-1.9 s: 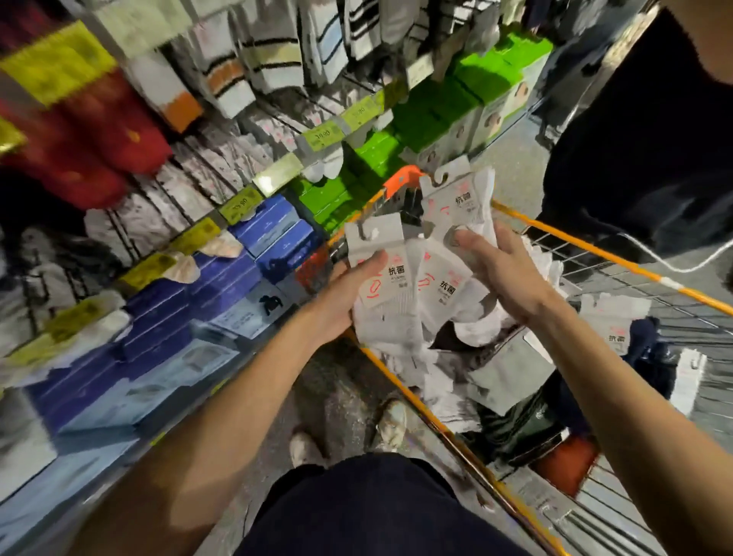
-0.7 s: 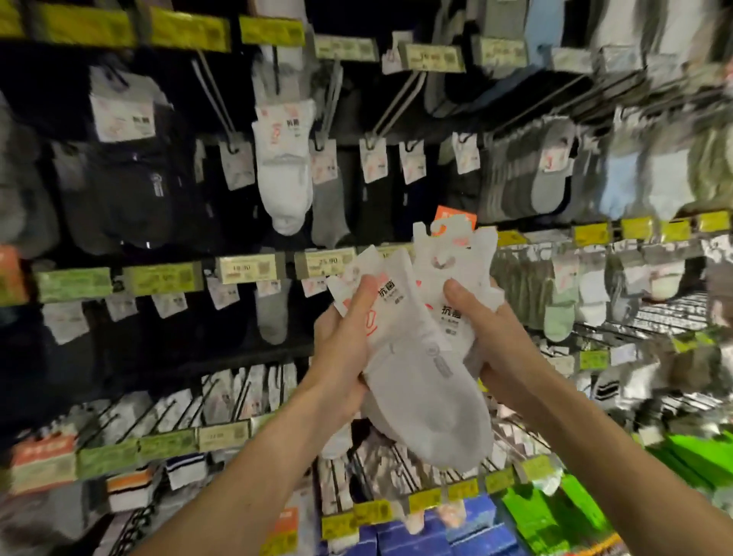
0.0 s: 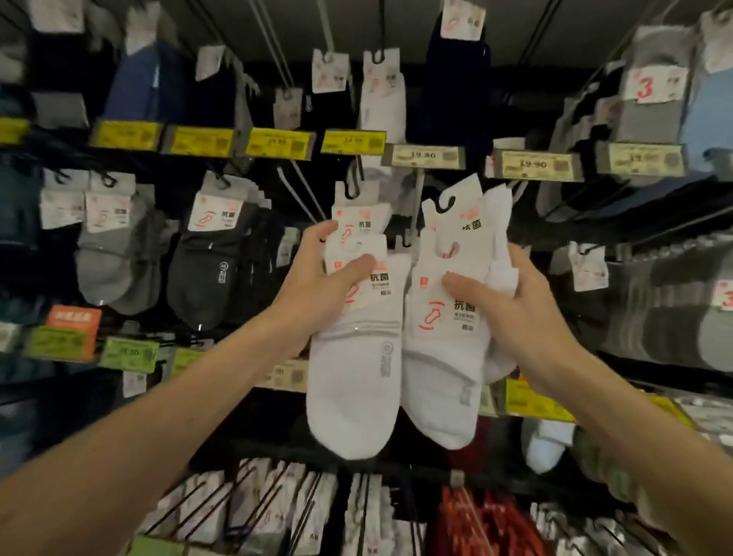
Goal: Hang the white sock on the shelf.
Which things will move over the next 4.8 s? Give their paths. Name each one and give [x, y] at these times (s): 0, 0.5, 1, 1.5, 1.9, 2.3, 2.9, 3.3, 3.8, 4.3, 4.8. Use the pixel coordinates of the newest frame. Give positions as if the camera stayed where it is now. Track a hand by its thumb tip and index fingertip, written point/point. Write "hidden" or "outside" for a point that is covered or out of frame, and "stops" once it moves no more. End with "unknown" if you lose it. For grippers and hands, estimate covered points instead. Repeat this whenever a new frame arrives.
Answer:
white sock pair: [357, 350] [319, 281] [328, 260] [342, 250] [335, 258] [297, 273] [297, 273] [297, 273] hidden hidden hidden
white sock pair: [447, 344] [396, 298] [371, 295] [383, 284] [379, 307] [339, 312] [259, 274] [253, 236] [251, 232] [260, 233] [273, 246]
white sock pair: [475, 229] [430, 183] [417, 179] [423, 178] [417, 200] [390, 214] [369, 265] [358, 258] [352, 254] [356, 258] [319, 263]
yellow price tag holder: [353, 142] [353, 142] [353, 142] [353, 119] [352, 141] [338, 143] [338, 143] [337, 134] [336, 119] stops
left hand: [371, 256]/[341, 221] [340, 201]/[343, 165] [343, 182]/[351, 151] [347, 169]/[336, 119] [351, 204]/[339, 142] [362, 230]/[371, 221] [308, 188]/[319, 193] [321, 167]/[339, 130] [326, 157]/[339, 103] [329, 162]/[339, 111] [335, 160]/[336, 111]
right hand: [446, 278]/[463, 245] [408, 246]/[428, 203] [392, 256]/[415, 210] [400, 259]/[418, 214] [398, 267]/[414, 226] [364, 265]/[382, 229] [376, 221]/[364, 219] [369, 225]/[366, 217] [366, 201]/[362, 199] [365, 209]/[357, 217] [324, 224]/[346, 214]

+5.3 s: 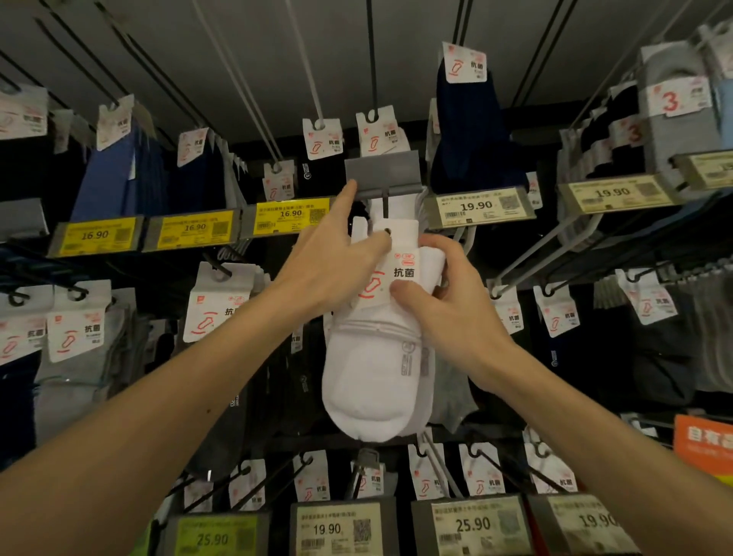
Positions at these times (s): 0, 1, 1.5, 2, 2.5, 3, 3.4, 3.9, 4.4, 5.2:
white sock pair: [376, 332] [403, 338] [431, 370] stops
yellow price tag holder: [384, 172] [383, 193] [381, 202] stops
left hand: [384, 232]/[354, 173] [398, 282]/[348, 197] [416, 487]/[382, 496] unknown
right hand: [390, 279]/[411, 235] [408, 298]/[426, 254] outside unknown

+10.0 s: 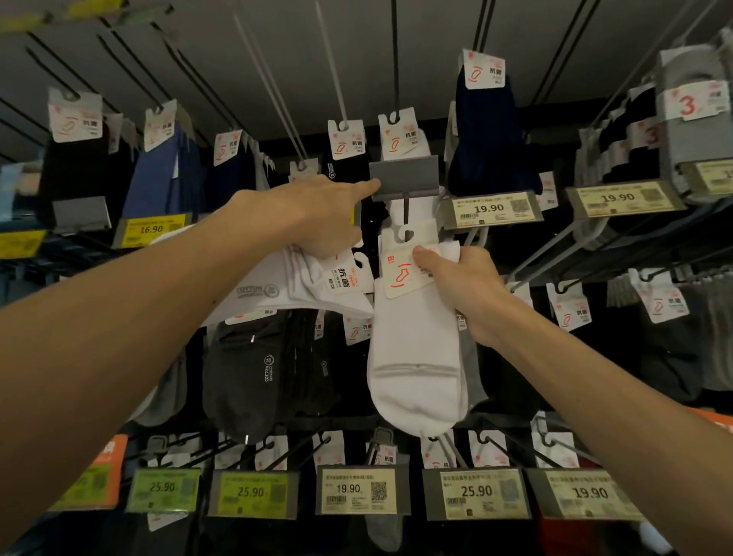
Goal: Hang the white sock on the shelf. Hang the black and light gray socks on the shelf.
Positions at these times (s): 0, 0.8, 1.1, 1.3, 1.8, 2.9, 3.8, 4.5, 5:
white sock pair: [281, 284] [301, 309] [327, 332] [378, 330] [421, 331] [426, 336] hidden hidden hidden
white crew sock pair: [416, 332] [408, 355] [408, 355] [408, 355] [408, 355] hidden hidden hidden hidden
yellow price tag holder: [404, 177] [406, 178] [405, 177] [406, 178] [406, 177] [406, 202] hidden hidden hidden
left hand: [359, 221]/[379, 168] [374, 227]/[377, 184] [380, 220]/[376, 180] [385, 221]/[379, 181] [414, 247]/[372, 180] [422, 308]/[403, 295] outside unknown
right hand: [415, 248]/[412, 255] [423, 271]/[452, 269] [392, 256]/[404, 265] [405, 286]/[428, 243] [439, 266]/[454, 238] [442, 298]/[407, 305] unknown

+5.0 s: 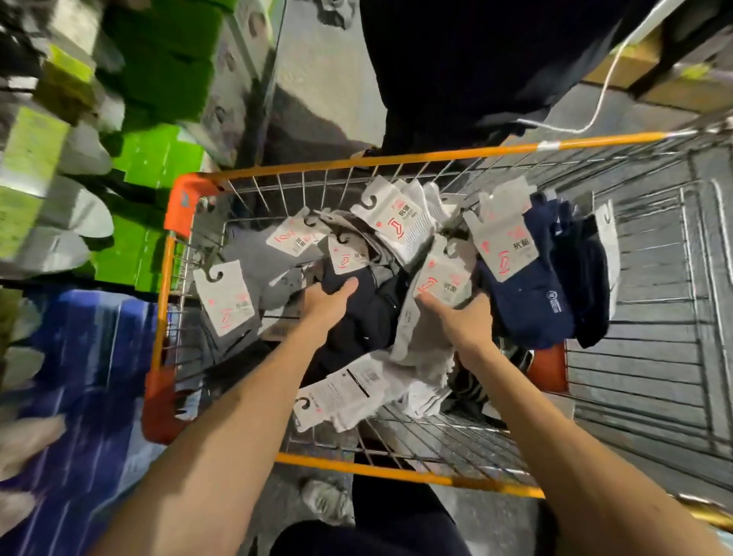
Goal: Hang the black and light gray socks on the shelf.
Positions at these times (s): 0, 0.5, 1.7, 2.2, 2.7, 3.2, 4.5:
black sock pair: [357, 304] [352, 299] outside hidden hidden hidden hidden
light gray sock pair: [433, 310] [417, 325] outside hidden hidden hidden hidden
left hand: [354, 277]/[332, 287] [380, 314]/[356, 309] outside unknown
right hand: [413, 293]/[446, 294] [406, 312]/[404, 305] outside unknown

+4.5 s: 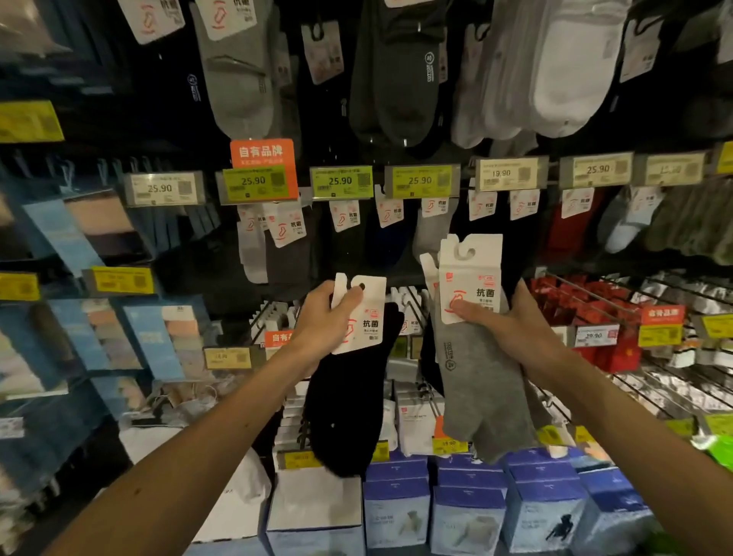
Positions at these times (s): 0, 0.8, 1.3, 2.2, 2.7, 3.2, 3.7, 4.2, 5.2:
black sock pair: [349, 378] [485, 348] [530, 298] [515, 258] [521, 246] stops
light gray sock pair: [481, 350] [631, 332] [697, 316] [673, 295] [682, 313] [653, 322] [684, 317] outside [676, 68]
light gray sock pair: [431, 281] [573, 269] [634, 252] [617, 244] [624, 262] [599, 265] outside outside outside
cream 25.90 price tag holder: [598, 170] [598, 170] [598, 170] [594, 135] [599, 171] stops
left hand: [358, 286]/[358, 291] [525, 274]/[528, 267] [587, 217]/[591, 186] [571, 186]/[562, 141] [572, 251]/[562, 204] [654, 275]/[611, 272] [686, 285]/[649, 251] outside outside
right hand: [455, 307]/[475, 278] [602, 289]/[610, 269] [670, 272]/[677, 259] [649, 261]/[653, 242] [663, 272]/[649, 261] [632, 281]/[624, 266] [698, 268]/[659, 256] outside outside

